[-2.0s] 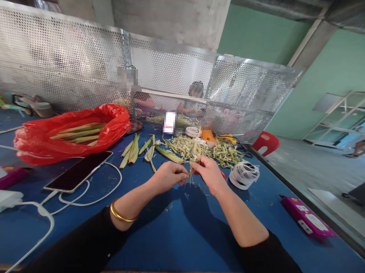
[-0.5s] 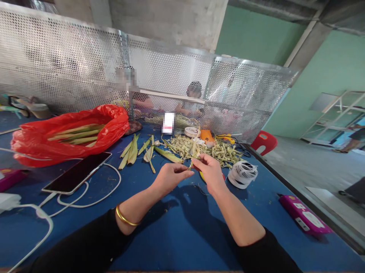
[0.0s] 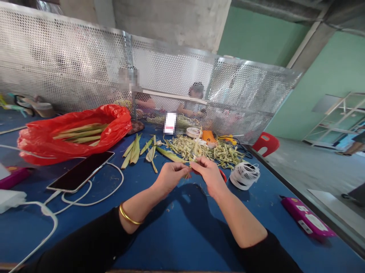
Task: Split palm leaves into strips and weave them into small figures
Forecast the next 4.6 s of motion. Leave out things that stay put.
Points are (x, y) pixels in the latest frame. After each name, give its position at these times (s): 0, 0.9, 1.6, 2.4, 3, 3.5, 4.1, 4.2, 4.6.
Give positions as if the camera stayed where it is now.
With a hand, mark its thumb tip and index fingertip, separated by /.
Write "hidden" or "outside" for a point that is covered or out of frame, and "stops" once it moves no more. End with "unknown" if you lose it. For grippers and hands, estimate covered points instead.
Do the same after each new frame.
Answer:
broad yellow-green palm leaf: (135, 151) (135, 151) (135, 151) (135, 151) (135, 151) (132, 144) (150, 136) (155, 139) (166, 150)
left hand: (193, 168)/(192, 176) (187, 168)/(185, 169) (191, 171)/(188, 173) unknown
right hand: (190, 163)/(193, 166) (196, 156)/(194, 161) (191, 164)/(192, 170) (187, 179)/(184, 175) (187, 180)/(185, 177) (186, 181)/(183, 177) (189, 166)/(186, 165) (187, 163)/(185, 164) (163, 166)/(166, 173)

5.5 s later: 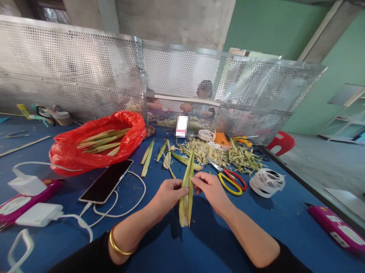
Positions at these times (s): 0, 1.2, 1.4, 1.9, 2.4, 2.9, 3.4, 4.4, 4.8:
broad yellow-green palm leaf: (186, 190) (182, 182) (183, 181) (176, 177) (178, 178) (181, 180) (180, 178) (175, 171) (182, 177)
narrow palm leaf strip: hidden hidden hidden hidden hidden hidden hidden (192, 177) (214, 165)
left hand: (191, 190)/(192, 194) (185, 184)/(182, 186) (186, 184)/(184, 186) (178, 180)/(177, 182) (178, 183)/(176, 187) (182, 183)/(180, 184) (186, 181)/(185, 182) (178, 176)/(178, 179) (186, 182)/(185, 186)
right hand: (192, 178)/(193, 186) (185, 189)/(189, 194) (197, 177)/(200, 185) (204, 174)/(207, 170) (183, 195)/(185, 191) (188, 191)/(187, 195) (186, 187)/(186, 192) (198, 177)/(202, 188) (218, 164)/(220, 171)

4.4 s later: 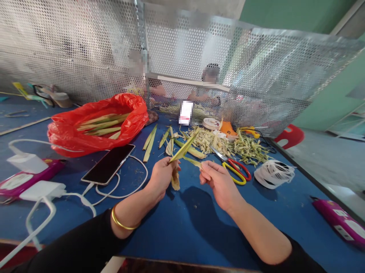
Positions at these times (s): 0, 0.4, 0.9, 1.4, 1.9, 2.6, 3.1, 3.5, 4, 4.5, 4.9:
broad yellow-green palm leaf: (178, 157) (185, 163) (189, 168) (171, 173) (164, 175) (169, 183) (170, 186) (167, 183) (171, 186) (174, 185) (179, 185)
narrow palm leaf strip: (195, 163) (221, 151) (237, 146) (195, 170) (194, 171) (200, 182) (204, 183) (194, 173) (190, 173) (220, 158) (221, 169)
left hand: (181, 162)/(181, 165) (188, 168)/(187, 173) (191, 173)/(191, 175) (180, 154)/(181, 153) (164, 146)/(168, 150) (184, 156)/(179, 160) (184, 159)/(178, 163) (176, 154)/(172, 159) (182, 159)/(177, 163) (176, 157)/(182, 158) (183, 157)/(185, 158)
right hand: (202, 163)/(206, 174) (226, 151)/(226, 158) (238, 145)/(240, 151) (198, 169)/(202, 182) (200, 175)/(206, 186) (195, 169)/(193, 177) (203, 164)/(202, 173) (235, 148)/(231, 157) (192, 175)/(190, 174) (215, 162)/(219, 161) (181, 191)/(183, 196)

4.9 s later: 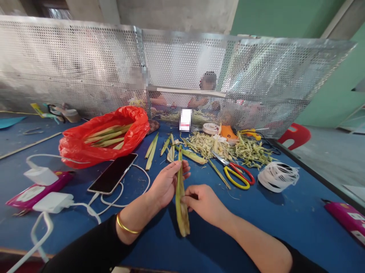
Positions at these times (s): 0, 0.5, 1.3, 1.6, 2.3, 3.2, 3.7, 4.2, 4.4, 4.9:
broad yellow-green palm leaf: (180, 191) (191, 176) (192, 181) (193, 182) (194, 181) (197, 173) (198, 171) (201, 172) (202, 168) (205, 167)
left hand: (183, 163)/(185, 164) (193, 176)/(191, 179) (197, 177)/(194, 182) (196, 177)/(196, 182) (194, 176)/(196, 181) (200, 189)/(196, 179) (195, 185)/(193, 174) (200, 188)/(197, 176) (194, 188)/(194, 171) (190, 183)/(191, 182)
right hand: (183, 198)/(185, 203) (193, 180)/(195, 186) (192, 179)/(194, 185) (193, 180)/(194, 185) (195, 180)/(196, 183) (195, 178)/(196, 180) (195, 177)/(197, 181) (198, 177)/(198, 178) (197, 177)/(198, 179) (196, 177)/(197, 182)

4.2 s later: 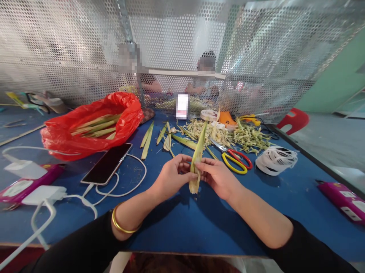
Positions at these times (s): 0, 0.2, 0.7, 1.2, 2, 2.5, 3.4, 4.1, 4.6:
broad yellow-green palm leaf: (197, 159) (198, 155) (201, 154) (197, 156) (191, 164) (190, 163) (190, 163) (189, 163) (187, 162)
left hand: (196, 176)/(193, 164) (191, 175)/(190, 159) (186, 171)/(187, 170) (188, 166)/(191, 168) (193, 167)/(191, 170) (193, 166)/(192, 168) (194, 167)/(193, 170) (194, 165)/(193, 167) (189, 165)/(187, 167)
right hand: (194, 164)/(194, 165) (192, 164)/(194, 167) (192, 165)/(193, 169) (194, 165)/(192, 167) (191, 169)/(193, 174) (191, 167)/(195, 173) (194, 169)/(196, 174) (193, 167)/(194, 172) (192, 168)/(193, 171)

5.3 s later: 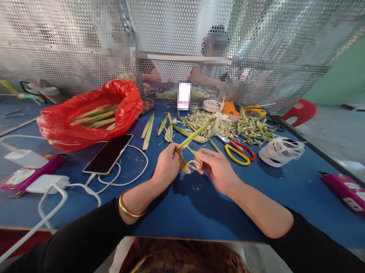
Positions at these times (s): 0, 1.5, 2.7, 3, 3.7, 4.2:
broad yellow-green palm leaf: (182, 147) (173, 158) (189, 156) (192, 154) (190, 154) (193, 155)
pale palm leaf strip: (195, 156) (226, 150) (220, 146) stops
left hand: (182, 150)/(184, 153) (180, 149)/(181, 152) (193, 154)/(189, 155) (192, 154)/(191, 157) (191, 155)/(190, 159) (192, 158)/(192, 160)
right hand: (198, 153)/(202, 164) (231, 156)/(237, 171) (192, 157)/(191, 161) (194, 155)/(191, 158) (193, 158)/(193, 163) (195, 158)/(195, 165)

